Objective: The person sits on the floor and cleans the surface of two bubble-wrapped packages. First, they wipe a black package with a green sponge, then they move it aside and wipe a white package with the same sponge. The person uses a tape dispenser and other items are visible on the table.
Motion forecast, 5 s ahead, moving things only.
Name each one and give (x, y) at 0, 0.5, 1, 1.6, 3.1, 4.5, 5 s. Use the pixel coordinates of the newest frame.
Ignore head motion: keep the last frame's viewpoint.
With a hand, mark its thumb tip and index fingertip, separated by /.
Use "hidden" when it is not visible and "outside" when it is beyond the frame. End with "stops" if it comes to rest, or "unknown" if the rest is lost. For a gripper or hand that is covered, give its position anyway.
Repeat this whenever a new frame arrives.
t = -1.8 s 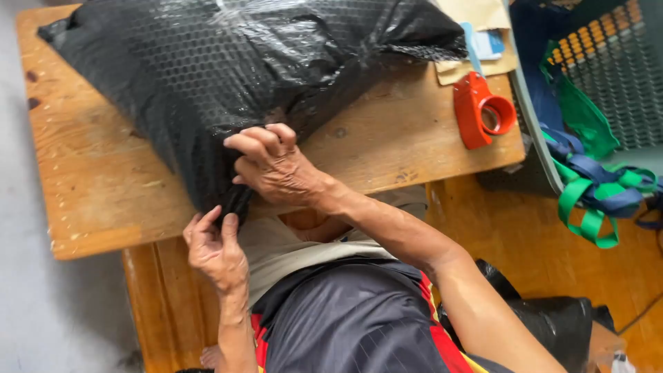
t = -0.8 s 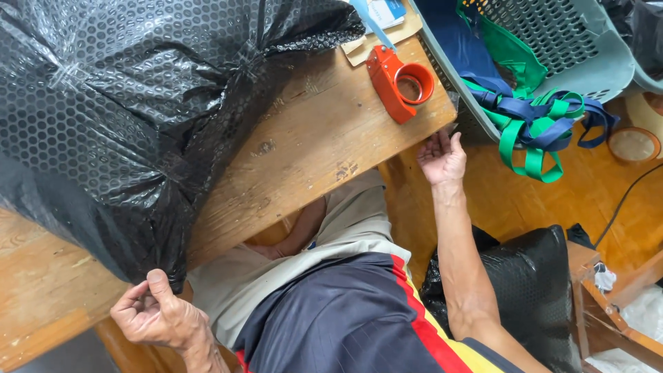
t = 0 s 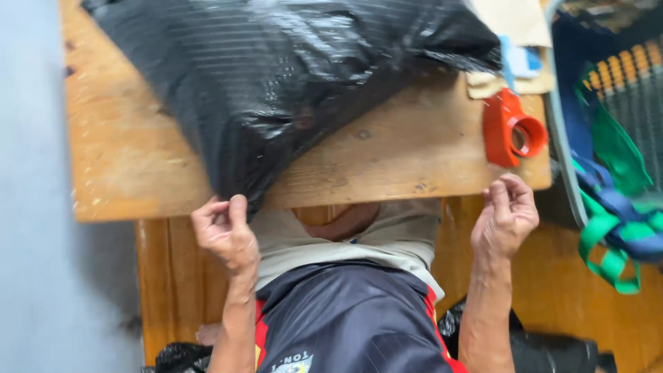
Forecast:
black bubble-wrapped package: (280, 57) (282, 43) (265, 49) (266, 45) (263, 46) (274, 44) (283, 34)
small piece of clear tape: (462, 196) (236, 204) (210, 208) (215, 200) hidden hidden (224, 181)
left hand: (237, 197)/(224, 207) (236, 202)/(224, 208) (234, 204)/(221, 211) (232, 206)/(219, 209) (219, 206)/(206, 197) (219, 197)/(213, 189) (236, 194)/(214, 185)
right hand: (495, 180)/(505, 179) (248, 196)/(228, 161) (223, 202)/(182, 156) (232, 199)/(191, 155) (215, 193)/(194, 140) (239, 207)/(203, 151) (289, 140)/(288, 98)

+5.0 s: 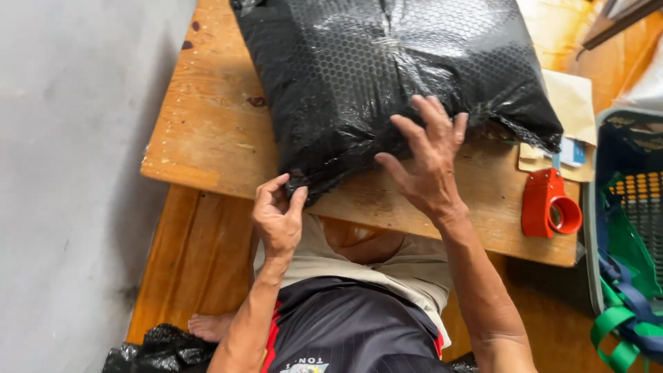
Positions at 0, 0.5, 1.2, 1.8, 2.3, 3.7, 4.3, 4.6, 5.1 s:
black bubble-wrapped package: (394, 68) (374, 69) (357, 69) (364, 68) (365, 66) (360, 64) (362, 63) (360, 64) (353, 63)
small piece of clear tape: (296, 174) (244, 136) (349, 109) stops
left hand: (302, 189)/(285, 176) (221, 148)/(207, 131) (400, 197)/(404, 185) (456, 196)/(449, 200) (455, 184)/(455, 191) (457, 187)/(457, 187) (467, 183)/(457, 182) (466, 182)/(458, 182) (462, 191)/(468, 178)
right hand: (375, 154)/(393, 119) (449, 178)/(481, 154) (464, 217)/(471, 209) (453, 198)/(452, 187) (440, 205)/(462, 184) (448, 195)/(453, 196) (453, 195)/(468, 190) (455, 189)/(463, 186) (455, 186)/(453, 188)

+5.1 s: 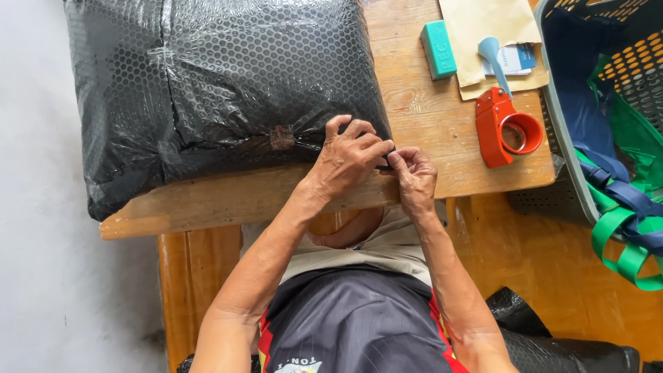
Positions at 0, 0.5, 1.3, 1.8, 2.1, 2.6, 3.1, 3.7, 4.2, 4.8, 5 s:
left hand: (389, 160)/(389, 146) (387, 142)/(388, 138) (375, 165)/(352, 163) (371, 175)/(344, 171) (370, 178)/(350, 174) (373, 176)/(350, 173) (383, 180)/(355, 173) (368, 189)/(350, 185) (351, 193)/(334, 191) (345, 174)/(324, 175) (342, 177)/(317, 177)
right hand: (392, 153)/(394, 154) (391, 152)/(393, 154) (376, 171)/(381, 175) (371, 185)/(369, 185) (374, 190)/(374, 187) (362, 179)/(375, 171) (376, 173)/(375, 171) (371, 181)/(384, 173) (363, 185)/(381, 171) (346, 186)/(376, 163) (344, 186)/(377, 159)

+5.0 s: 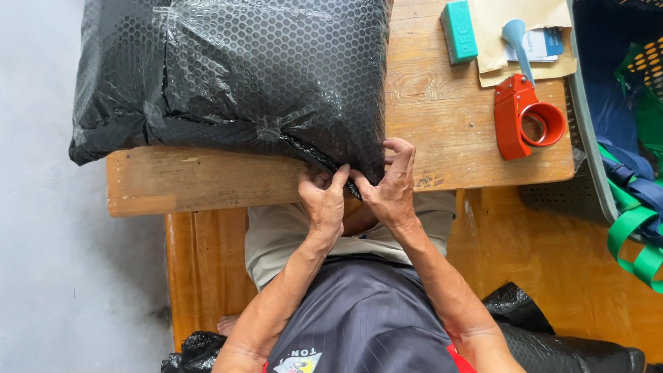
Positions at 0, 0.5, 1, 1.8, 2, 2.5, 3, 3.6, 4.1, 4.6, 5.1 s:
black bubble-wrapped package: (231, 57) (231, 48) (232, 47) (239, 43) (236, 44) (236, 46) (234, 45) (236, 46) (236, 50) stops
left hand: (349, 160)/(324, 160) (351, 142)/(328, 146) (352, 136)/(312, 136) (367, 131)/(340, 133) (364, 134)/(338, 134) (364, 134)/(339, 133) (364, 133)/(339, 135) (382, 151)/(387, 134) (387, 148)/(385, 146) (372, 169)/(370, 176) (370, 174)/(374, 179)
right hand: (351, 169)/(386, 142) (345, 147)/(376, 133) (368, 146)/(381, 145) (374, 140)/(393, 133) (377, 145)/(394, 129) (375, 141)/(394, 139) (375, 164)/(385, 156) (382, 155)/(396, 145) (388, 161)/(404, 156) (379, 175)/(384, 167) (383, 159)/(415, 131)

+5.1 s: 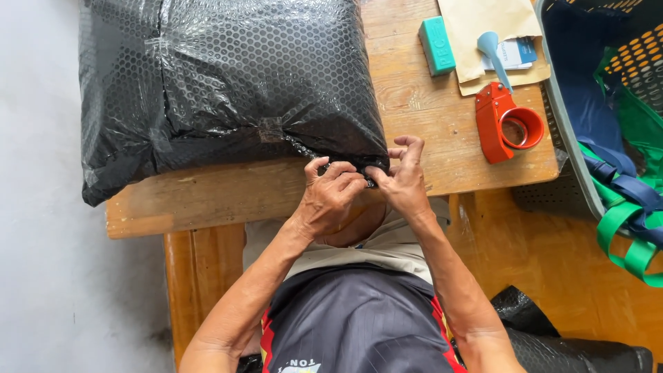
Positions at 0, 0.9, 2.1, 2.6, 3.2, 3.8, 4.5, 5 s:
left hand: (358, 183)/(363, 188) (358, 178)/(363, 181) (367, 181)/(372, 162) (383, 194)/(371, 165) (363, 217)/(366, 177) (373, 222)/(363, 172) (372, 239)/(358, 180) (378, 225)/(359, 173)
right hand: (371, 169)/(400, 141) (367, 168)/(379, 142) (379, 157)/(390, 132) (373, 170)/(390, 156) (361, 181)/(374, 175) (358, 187)/(359, 190) (361, 181)/(360, 188) (357, 184)/(353, 184)

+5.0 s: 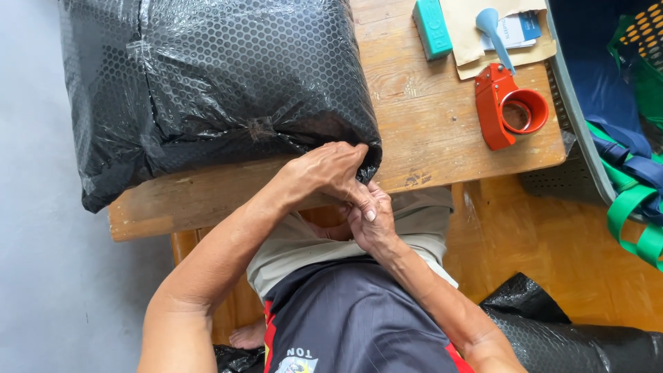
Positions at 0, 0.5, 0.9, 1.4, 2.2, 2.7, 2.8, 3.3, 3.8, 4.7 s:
left hand: (374, 223)/(354, 169) (377, 194)/(347, 177) (376, 191)/(349, 161) (375, 197)/(348, 174) (369, 161)/(363, 162) (369, 142)/(370, 124) (370, 142)/(370, 123) (365, 153)/(378, 112) (366, 138)/(378, 101) (373, 160)/(367, 156)
right hand: (354, 179)/(350, 179) (357, 187)/(358, 189) (348, 183)/(350, 190) (352, 190)/(360, 196) (362, 170)/(372, 163) (372, 148)/(379, 143) (374, 147)/(377, 144) (377, 146)/(380, 141) (369, 144)/(374, 145) (372, 167)/(381, 151)

